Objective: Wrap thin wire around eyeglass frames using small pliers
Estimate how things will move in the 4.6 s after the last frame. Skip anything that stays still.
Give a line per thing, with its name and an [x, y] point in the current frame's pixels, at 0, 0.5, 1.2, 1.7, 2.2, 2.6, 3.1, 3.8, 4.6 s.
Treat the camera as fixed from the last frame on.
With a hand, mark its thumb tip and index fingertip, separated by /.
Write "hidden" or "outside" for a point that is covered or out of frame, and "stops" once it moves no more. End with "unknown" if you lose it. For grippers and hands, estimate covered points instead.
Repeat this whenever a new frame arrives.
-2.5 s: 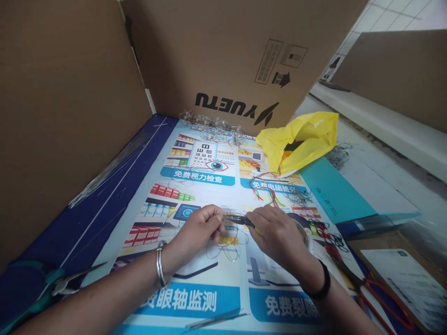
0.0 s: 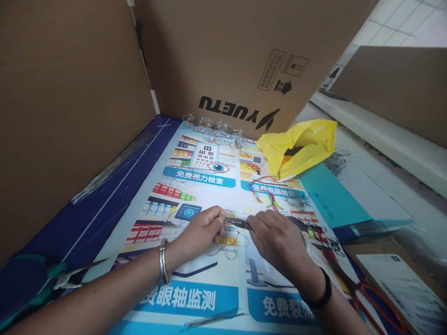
small needle-nose pliers: [244, 224] [244, 225] [244, 221] [258, 210] [253, 217] [253, 219] [253, 219] [253, 224] [251, 225]
left hand: [225, 217]/[224, 229] [225, 217]/[223, 229] [224, 216]/[222, 226] [224, 213]/[220, 222] [226, 216]/[225, 225] [228, 216]/[224, 226] [226, 216]/[220, 227] [230, 220]/[229, 223] [231, 225]/[226, 229]
right hand: [254, 226]/[251, 229] [253, 227]/[252, 231] [253, 225]/[251, 226] [253, 216]/[251, 215] [256, 222]/[254, 222] [256, 222]/[255, 223] [263, 219]/[259, 220] [259, 226]/[262, 232] [257, 228]/[260, 234]

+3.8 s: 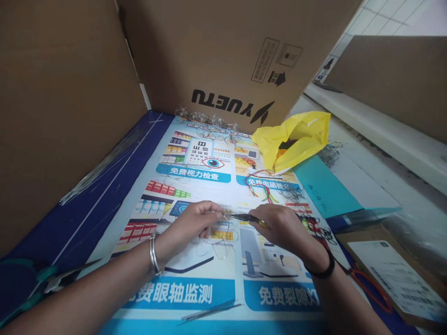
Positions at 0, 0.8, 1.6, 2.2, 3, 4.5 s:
small needle-nose pliers: [248, 218] [246, 219] [243, 220] [246, 229] [243, 218] [239, 217]
left hand: [224, 214]/[224, 218] [226, 220]/[222, 224] [220, 225]/[219, 228] [221, 218]/[219, 221] [221, 215]/[218, 219] [219, 211]/[214, 211]
right hand: [254, 220]/[258, 226] [252, 221]/[255, 227] [254, 222]/[253, 227] [261, 229]/[259, 236] [253, 224]/[253, 225] [247, 221]/[245, 222]

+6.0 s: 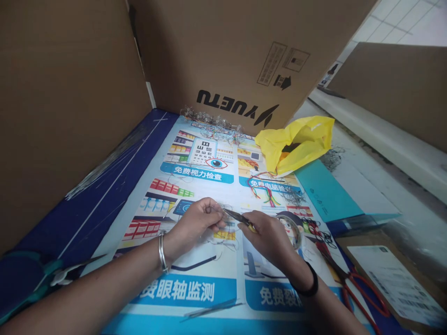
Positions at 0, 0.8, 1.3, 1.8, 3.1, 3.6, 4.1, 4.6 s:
thin looped wire frame: [222, 228] [220, 226] [221, 226] [221, 225] [220, 226] [218, 220] [201, 208] [200, 212]
left hand: [226, 213]/[221, 215] [224, 214]/[219, 213] [221, 216]/[220, 214] [223, 212]/[221, 213] [223, 212]/[223, 213] [220, 203]/[219, 206] [202, 180]/[200, 183] [205, 183]/[202, 188]

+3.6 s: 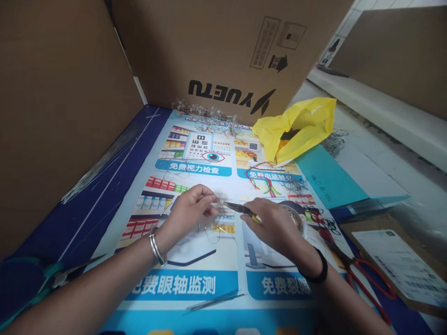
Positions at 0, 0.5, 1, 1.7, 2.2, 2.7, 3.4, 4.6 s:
small needle-nose pliers: [242, 209] [242, 216] [234, 215] [241, 203] [244, 200] [246, 199] [253, 196] [241, 215]
thin looped wire frame: [215, 215] [196, 203] [196, 208] [213, 218] [218, 232] [220, 235] [207, 215] [210, 231]
left hand: [216, 197]/[215, 200] [195, 175]/[194, 178] [199, 178]/[197, 183] [215, 193]/[212, 201] [219, 198]/[215, 209] [221, 203]/[218, 211] [208, 188]/[207, 196] [216, 203]/[216, 209]
right hand: [246, 215]/[249, 217] [246, 221]/[250, 221] [247, 218]/[244, 223] [252, 206]/[247, 202] [256, 205]/[250, 195] [256, 203]/[250, 193] [263, 201]/[263, 204] [236, 225]/[236, 225]

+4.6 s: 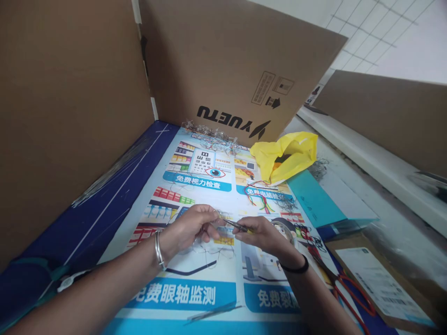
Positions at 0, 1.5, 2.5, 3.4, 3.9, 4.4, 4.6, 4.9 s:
thin looped wire frame: [214, 240] [217, 239] [217, 237] [219, 241] [223, 244] stops
left hand: [220, 214]/[220, 220] [223, 216]/[218, 219] [222, 215]/[215, 216] [225, 220]/[218, 219] [225, 231]/[223, 231] [226, 228]/[225, 235] stops
right hand: [237, 236]/[236, 237] [241, 237]/[244, 242] [249, 233]/[247, 234] [255, 229]/[250, 224] [253, 230]/[250, 228] stops

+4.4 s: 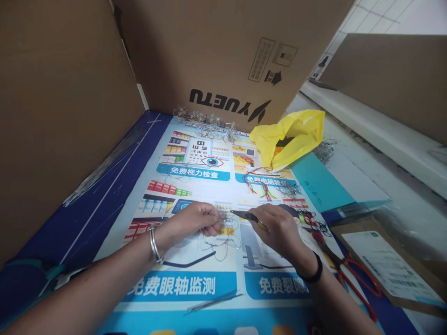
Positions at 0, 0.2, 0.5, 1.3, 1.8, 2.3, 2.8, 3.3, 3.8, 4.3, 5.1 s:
small needle-nose pliers: [249, 216] [248, 216] [248, 216] [240, 220] [237, 222] [237, 222] [237, 222] [238, 223] [237, 224] [239, 226] [247, 222]
right hand: [252, 219]/[249, 217] [251, 220]/[248, 217] [250, 219]/[247, 217] [250, 222]/[244, 219] [247, 221]/[242, 219] [247, 222]/[242, 219] [247, 223]/[242, 219] [247, 224]/[242, 221] [247, 225]/[245, 227] [249, 227]/[248, 229] [254, 224]/[254, 225]

